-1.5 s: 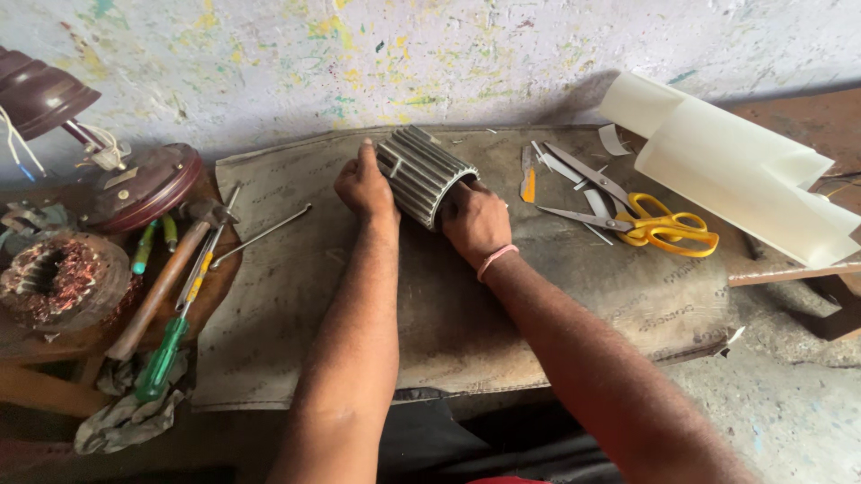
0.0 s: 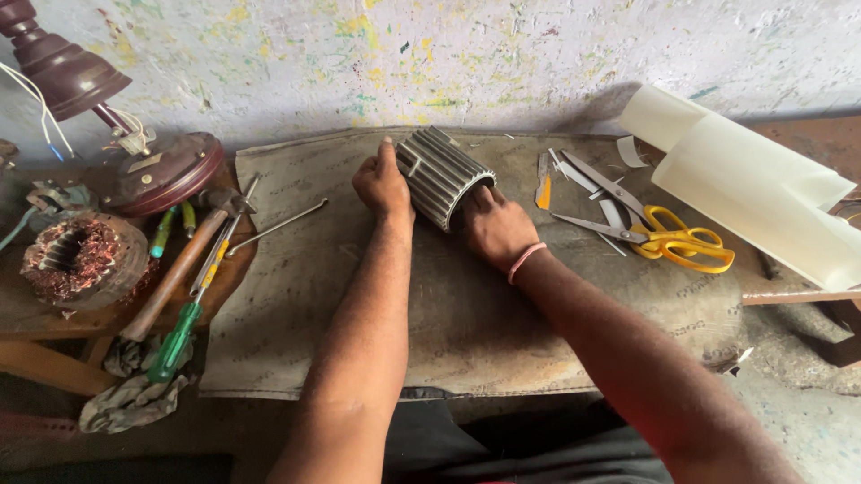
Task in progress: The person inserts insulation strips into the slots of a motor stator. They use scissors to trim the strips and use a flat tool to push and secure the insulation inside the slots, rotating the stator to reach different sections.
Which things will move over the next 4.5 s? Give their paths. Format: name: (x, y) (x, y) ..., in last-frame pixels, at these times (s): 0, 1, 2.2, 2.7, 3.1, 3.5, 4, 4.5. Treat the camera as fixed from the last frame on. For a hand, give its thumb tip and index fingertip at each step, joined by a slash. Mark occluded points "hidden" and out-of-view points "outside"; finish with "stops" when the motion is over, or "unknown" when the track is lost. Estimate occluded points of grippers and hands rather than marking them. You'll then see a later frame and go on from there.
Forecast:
grey finned motor stator: (444, 176) (458, 167) (459, 167) (456, 171) (457, 170) (456, 173) stops
left hand: (384, 141)/(391, 175) (407, 116)/(404, 144) (407, 120)/(407, 154) (406, 120)/(408, 149) (403, 123)/(403, 156) (404, 124)/(406, 157) (404, 124)/(404, 158) (401, 136)/(408, 145)
right hand: (472, 227)/(467, 203) (477, 215)/(484, 204) (470, 211)/(469, 196) (502, 197)/(520, 173) (482, 201)/(502, 180) (480, 193)/(504, 183) (480, 194)/(504, 180) (486, 190)/(502, 175)

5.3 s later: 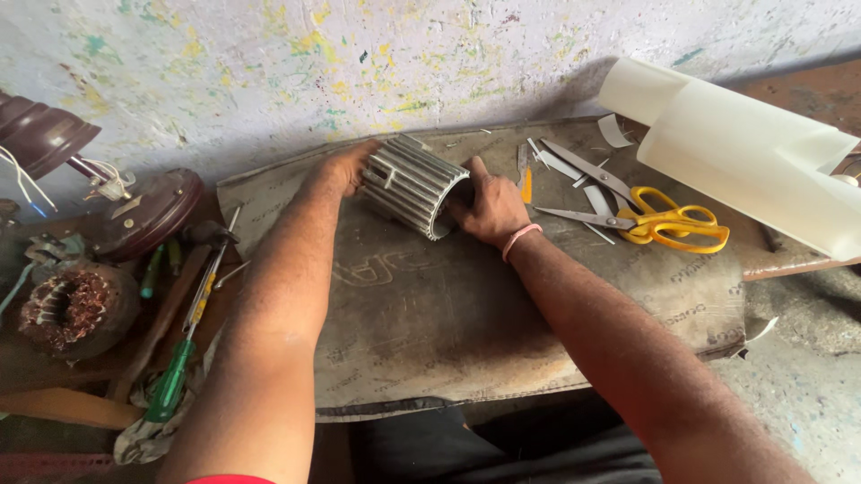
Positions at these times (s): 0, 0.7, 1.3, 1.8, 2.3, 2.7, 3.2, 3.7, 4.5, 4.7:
grey finned motor stator: (416, 186) (417, 185) (419, 185) (416, 184) (418, 186) (423, 181) (424, 158) (430, 158) (442, 165) (444, 166)
yellow-handled scissors: (638, 227) (638, 227) (638, 227) (638, 227) (638, 227) (630, 220) (612, 206) (539, 211) (509, 205) (596, 233)
left hand: (390, 152)/(397, 161) (390, 150)/(397, 164) (387, 147)/(396, 164) (385, 150)/(395, 173) (390, 155)/(399, 166) (438, 195)/(381, 132) (430, 133)/(401, 104) (449, 131)/(423, 108) (471, 154)/(437, 112) (477, 166)/(441, 111)
right hand: (451, 202)/(464, 168) (448, 197)/(467, 180) (451, 195)/(468, 180) (450, 196)/(467, 177) (448, 198)/(465, 178) (583, 218)/(590, 199) (539, 202)/(517, 171) (489, 217)/(464, 192) (479, 204)/(467, 195) (544, 237)/(521, 203)

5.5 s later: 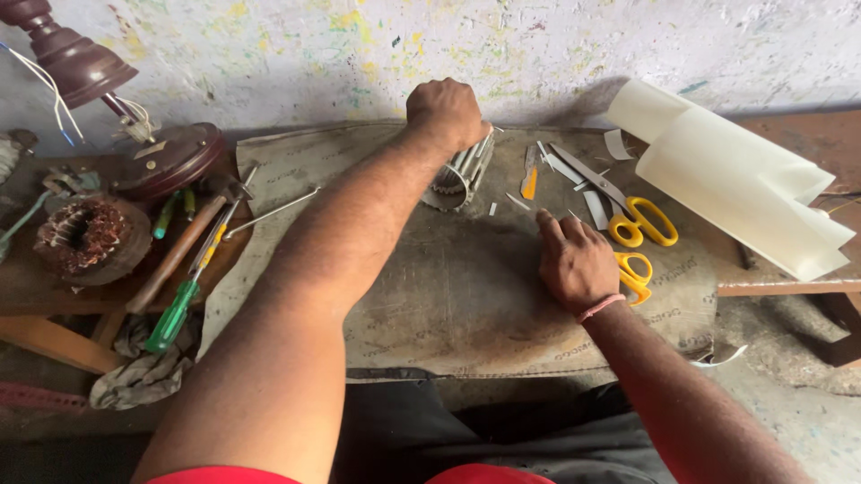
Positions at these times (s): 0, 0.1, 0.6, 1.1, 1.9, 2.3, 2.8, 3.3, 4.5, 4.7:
yellow-handled scissors: (592, 249) (590, 249) (589, 249) (542, 242) (476, 228) (491, 246) (487, 240) (486, 236) (494, 234) (510, 225)
left hand: (490, 132)/(453, 114) (495, 145)/(469, 94) (487, 144)/(441, 101) (482, 159)/(457, 113) (478, 161)/(455, 115) (480, 158)/(457, 113) (481, 157)/(458, 114) (481, 158)/(459, 113) (487, 160)/(465, 120) (487, 161)/(464, 123)
right hand: (548, 241)/(540, 214) (547, 242)/(539, 216) (543, 239)/(537, 216) (513, 235)/(496, 210) (468, 222)/(461, 210) (476, 225)/(472, 208) (472, 218)/(467, 200) (470, 209)/(462, 195) (476, 225)/(472, 212) (481, 228)/(483, 218)

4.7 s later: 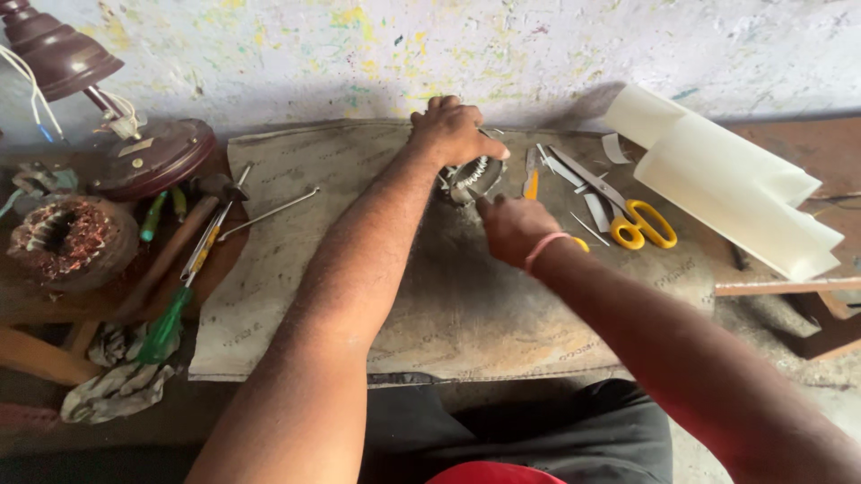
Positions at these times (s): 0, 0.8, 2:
grey finned motor stator: (470, 164) (458, 179) (481, 161)
yellow-handled scissors: (525, 223) (625, 205) (625, 205)
left hand: (502, 159)/(477, 120) (485, 123)/(428, 96) (538, 181)/(506, 130)
right hand: (493, 226)/(494, 216) (534, 234)/(540, 212) (540, 233)/(541, 224)

